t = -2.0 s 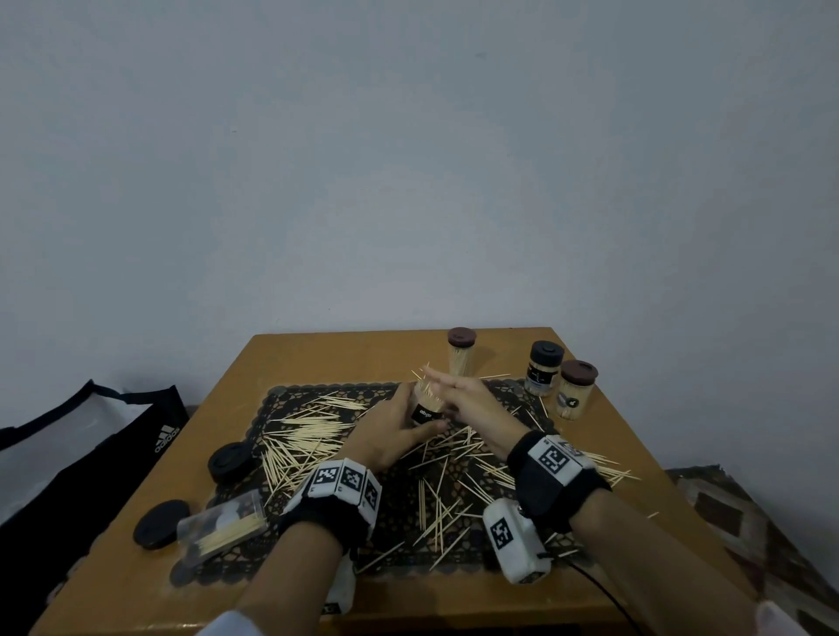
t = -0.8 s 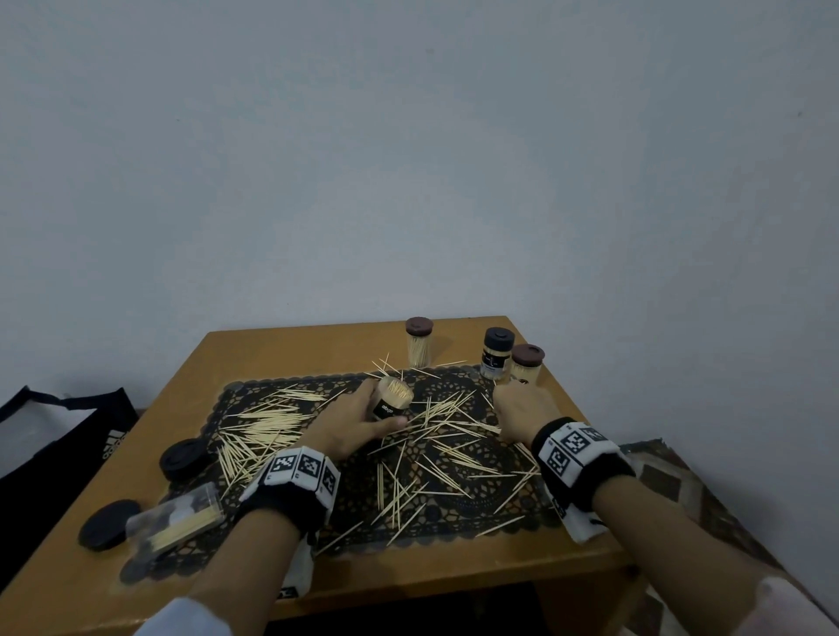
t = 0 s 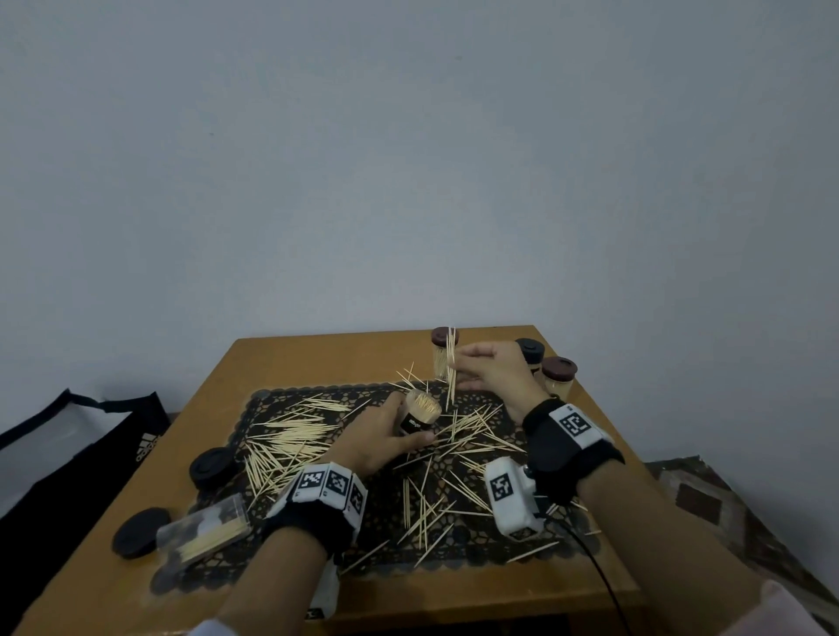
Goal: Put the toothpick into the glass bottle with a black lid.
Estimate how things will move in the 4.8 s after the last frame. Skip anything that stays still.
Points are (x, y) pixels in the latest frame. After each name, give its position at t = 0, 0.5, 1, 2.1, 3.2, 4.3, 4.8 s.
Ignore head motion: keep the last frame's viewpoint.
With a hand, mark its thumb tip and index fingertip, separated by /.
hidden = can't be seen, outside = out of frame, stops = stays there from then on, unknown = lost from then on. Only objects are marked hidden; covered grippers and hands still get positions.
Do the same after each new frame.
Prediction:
open glass toothpick bottle with black label: (419, 414) (416, 405) (414, 407) (417, 405) (414, 405) (414, 409) (408, 401)
small bunch of toothpicks: (451, 367) (427, 363) (415, 383) hidden hidden hidden hidden
small bunch of toothpicks: hidden hidden hidden hidden (448, 441) (421, 388) hidden
left hand: (437, 435)/(412, 417) (437, 419)/(413, 401) (434, 422)/(412, 403) (436, 425)/(410, 381) (430, 423)/(410, 392) (432, 426)/(407, 405) (426, 414)/(402, 395)
right hand: (448, 361)/(449, 357) (425, 376)/(424, 369) (431, 376)/(423, 366) (419, 403)/(423, 370) (464, 438)/(462, 428) (419, 389)/(411, 383) (476, 448)/(484, 406)

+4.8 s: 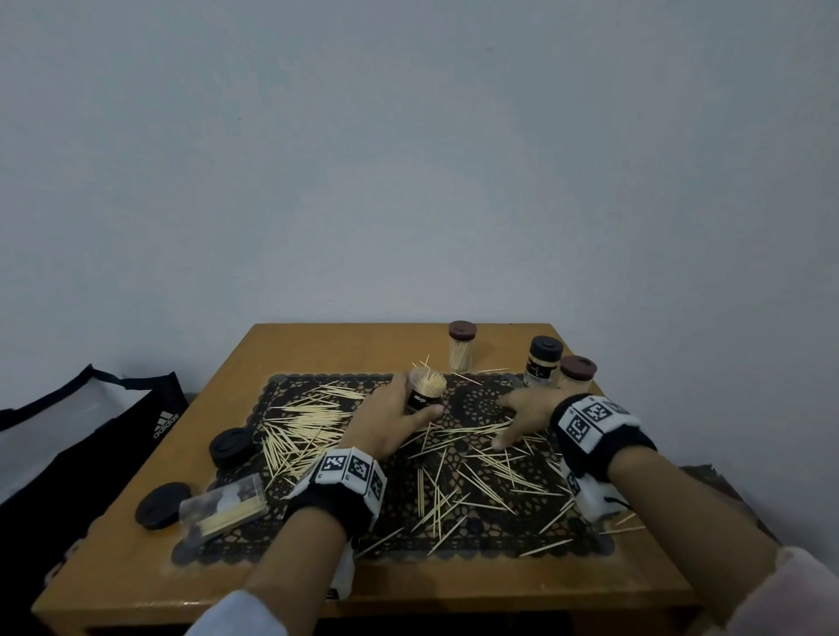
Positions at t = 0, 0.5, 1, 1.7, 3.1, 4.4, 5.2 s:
open glass toothpick bottle with black label: (425, 392) (425, 394) (424, 397) (424, 397) (443, 415) stops
small bunch of toothpicks: hidden (491, 446) (499, 449) (491, 449) (452, 404) (455, 403) (471, 406)
left hand: (443, 406)/(419, 386) (443, 408)/(419, 384) (442, 410)/(417, 388) (443, 412)/(419, 391) (453, 439)/(442, 404) (460, 437)/(447, 405) (462, 442)/(449, 411)
right hand: (491, 443)/(499, 401) (493, 474)/(489, 428) (503, 453)/(497, 439) (509, 448)/(506, 444) (474, 418)/(470, 411) (485, 410)/(451, 383) (477, 402)/(469, 401)

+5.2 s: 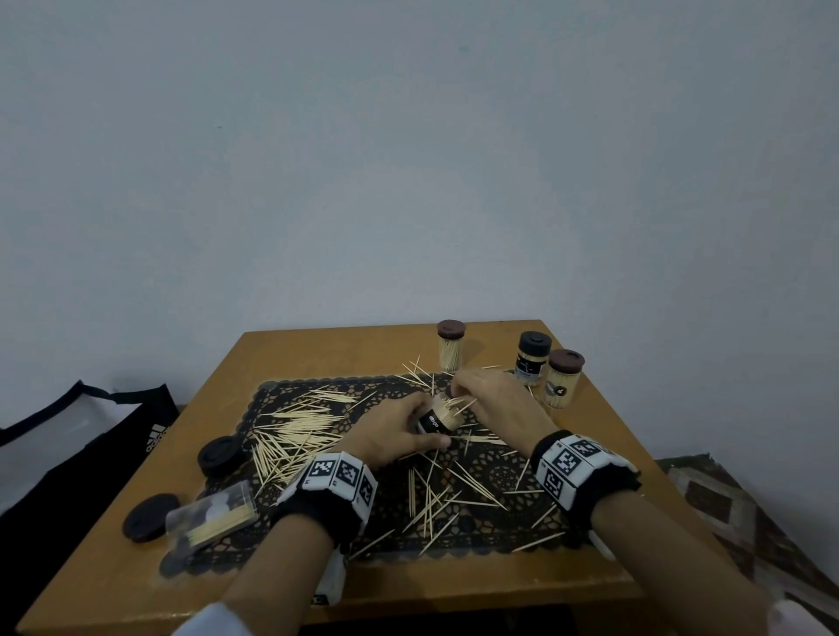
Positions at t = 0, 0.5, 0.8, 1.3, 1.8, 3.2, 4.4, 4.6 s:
open glass toothpick bottle with black label: (437, 418) (438, 417) (439, 415) (417, 387) (413, 391) (435, 416) (413, 394) (415, 395)
small bunch of toothpicks: hidden hidden hidden (463, 438) (457, 433) (442, 397) hidden hidden
left hand: (452, 440)/(438, 409) (453, 440)/(438, 410) (452, 435)/(436, 409) (437, 401)/(414, 387) (428, 403)/(401, 391) (447, 439)/(433, 405) (432, 405)/(419, 363) (433, 407)/(422, 371)
right hand: (465, 399)/(458, 399) (453, 397)/(457, 384) (456, 393)/(451, 385) (481, 406)/(434, 347) (474, 434)/(469, 430) (460, 401)/(437, 385) (495, 463)/(480, 421) (512, 449)/(498, 428)

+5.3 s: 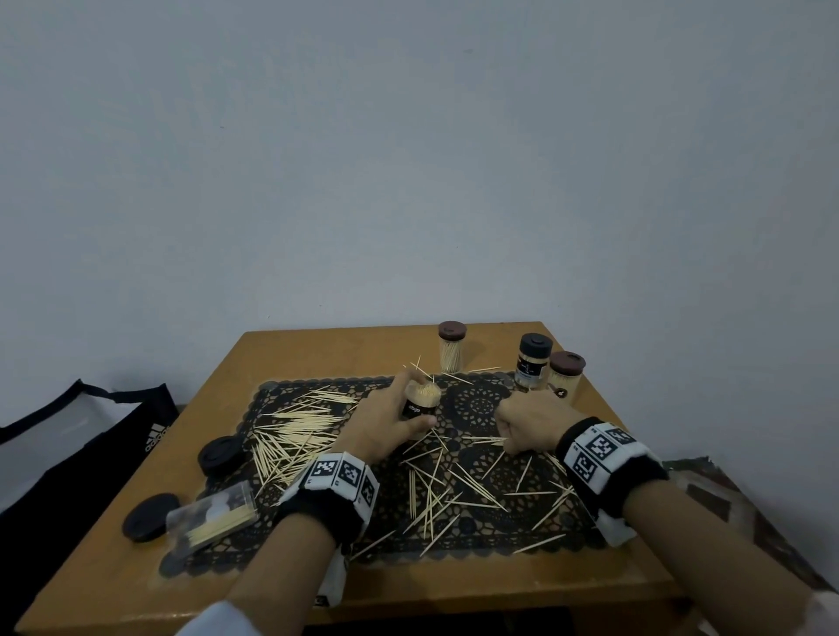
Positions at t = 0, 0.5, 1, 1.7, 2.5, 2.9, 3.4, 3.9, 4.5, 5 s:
open glass toothpick bottle with black label: (419, 401) (422, 406) (428, 403) (418, 384) (409, 387) (409, 387) (407, 381) (410, 381) (423, 393) (420, 391)
small bunch of toothpicks: (488, 441) (460, 405) (424, 386) (419, 365) hidden hidden hidden hidden hidden hidden
small bunch of toothpicks: (477, 488) (477, 488) (477, 488) (477, 488) (477, 488) (465, 478) (462, 486) (456, 477) (429, 357) hidden
left hand: (437, 418)/(427, 386) (436, 427)/(422, 372) (446, 420)/(423, 372) (436, 398)/(409, 357) (429, 398)/(400, 360) (429, 400)/(401, 362) (429, 387)/(402, 336) (433, 392)/(419, 355) (442, 412)/(421, 366) (441, 405)/(413, 340)
right hand: (508, 441)/(509, 436) (474, 403)/(478, 409) (426, 380)/(423, 379) (419, 353)/(417, 341) (467, 515)/(442, 461) (471, 489)/(465, 458) (472, 481)/(473, 468) (468, 452)/(467, 454) (432, 347)/(430, 341) (460, 388)/(453, 371)

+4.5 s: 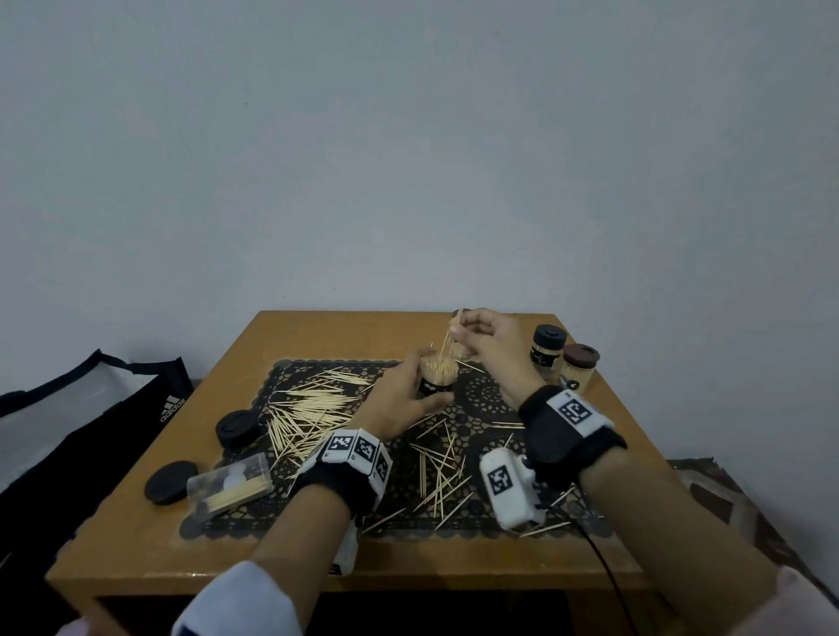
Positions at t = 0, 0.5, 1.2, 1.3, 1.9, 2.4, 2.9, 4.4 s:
small bunch of toothpicks: hidden hidden hidden hidden hidden (576, 455) (573, 462) (452, 364)
left hand: (455, 397)/(435, 351) (455, 390)/(429, 325) (456, 395)/(438, 349) (456, 396)/(437, 349) (456, 402)/(438, 353) (457, 406)/(440, 356) (457, 410)/(443, 361) (464, 413)/(440, 348)
right hand: (448, 333)/(447, 326) (474, 374)/(467, 357) (531, 426)/(525, 434) (533, 421)/(522, 432) (579, 417)/(583, 420) (582, 483)/(574, 456) (581, 458)/(580, 457) (456, 375)/(445, 366)

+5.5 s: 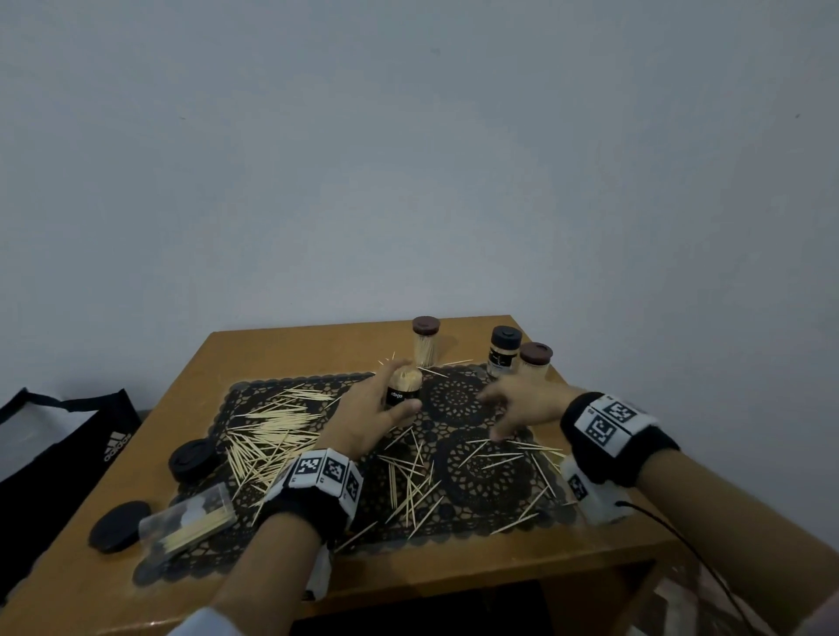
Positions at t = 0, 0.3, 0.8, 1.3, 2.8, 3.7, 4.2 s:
small bunch of toothpicks: hidden hidden hidden hidden (539, 460) (420, 347) (407, 371)
left hand: (421, 401)/(413, 359) (426, 405)/(410, 375) (421, 408)/(406, 377) (419, 413)/(404, 382) (423, 421)/(408, 390) (435, 415)/(407, 365) (429, 409)/(403, 354)
right hand: (492, 436)/(480, 400) (535, 456)/(524, 442) (531, 450)/(537, 451) (572, 466)/(559, 454) (555, 449)/(556, 451) (407, 368)/(414, 364) (418, 335)/(405, 339)

